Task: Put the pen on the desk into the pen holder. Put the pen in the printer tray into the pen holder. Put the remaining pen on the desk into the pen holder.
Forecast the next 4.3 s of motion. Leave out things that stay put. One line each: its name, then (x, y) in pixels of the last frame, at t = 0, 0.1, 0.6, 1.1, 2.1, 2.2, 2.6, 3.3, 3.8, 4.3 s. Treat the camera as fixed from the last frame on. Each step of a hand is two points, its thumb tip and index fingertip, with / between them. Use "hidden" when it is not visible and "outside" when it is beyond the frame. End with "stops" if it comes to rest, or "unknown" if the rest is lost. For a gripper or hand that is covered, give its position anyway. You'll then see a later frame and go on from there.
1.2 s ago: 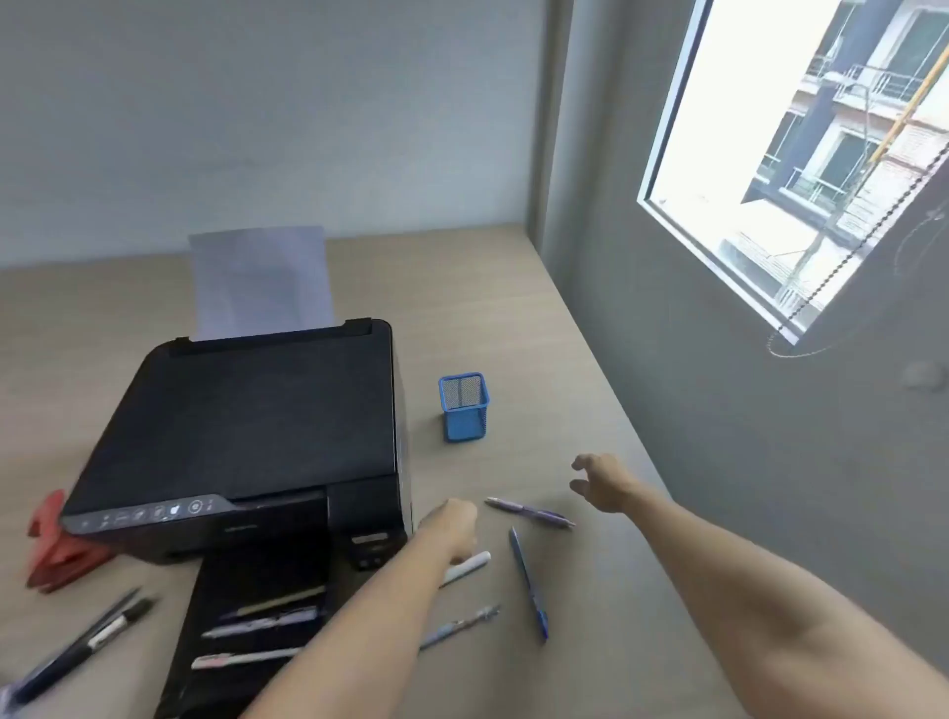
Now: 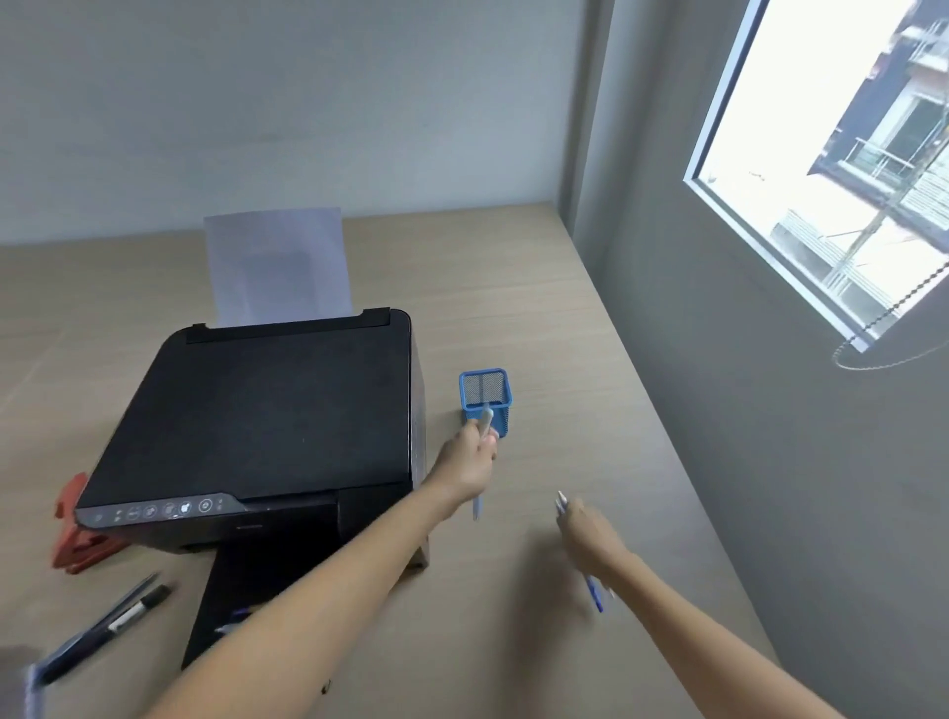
white and light blue pens: (482, 452) (466, 399) (466, 377) (480, 390) (480, 390) (480, 390) (480, 390) hidden hidden hidden
blue and purple pens: (581, 553) (578, 493) (516, 372) (500, 380) (500, 380) (500, 380) (500, 380) hidden hidden hidden
tan pen with blue cap: (290, 597) (290, 597) (290, 597) (290, 597) (288, 590) (287, 583) (361, 498) (516, 366) (496, 380) hidden
bunch of pale green and white pens: (272, 636) (272, 636) (272, 636) (272, 636) (253, 625) (272, 616) (250, 618) (473, 386) (475, 397) hidden
left hand: (487, 431)/(493, 444) (471, 377)/(483, 384) (468, 368)/(477, 360) (424, 372)/(424, 358) (194, 652)/(230, 625) (229, 665)/(236, 633) (230, 635)/(213, 656) (457, 398)/(452, 397) (459, 376)/(445, 376) (59, 639)/(45, 641)
right hand: (566, 518)/(569, 530) (570, 466)/(573, 473) (519, 356)/(521, 362) (515, 322)/(520, 316) (323, 588)/(312, 570) (328, 588)/(314, 570) (386, 513)/(378, 515) (524, 363)/(526, 361) (516, 356)/(521, 347) (56, 449)/(49, 441)

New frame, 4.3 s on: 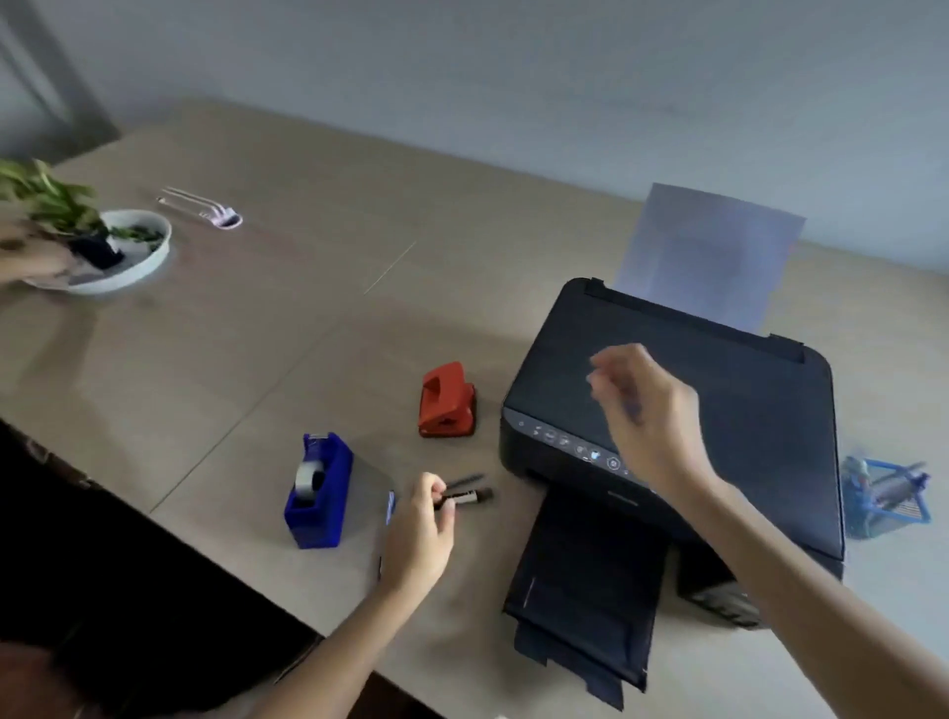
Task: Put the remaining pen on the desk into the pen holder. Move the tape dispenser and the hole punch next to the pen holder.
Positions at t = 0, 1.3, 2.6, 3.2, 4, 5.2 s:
black marker with white label: (452, 500) (778, 447) (919, 503) stops
patterned blue and gray pens: (415, 504) (435, 414) (906, 479) stops
blue tape dispenser: (319, 491) (319, 491) (319, 491) (319, 491) (318, 495) (931, 629)
red hole punch: (446, 402) (446, 402) (446, 402) (446, 402) (431, 401) outside
left hand: (451, 502)/(442, 498) (420, 439)/(428, 446) (895, 469)/(896, 450) (578, 402)/(575, 388) (315, 485)/(303, 492) outside
right hand: (599, 376)/(594, 366) (822, 477)/(812, 473) outside/(945, 501) (710, 366)/(701, 352) (433, 397)/(438, 395) outside

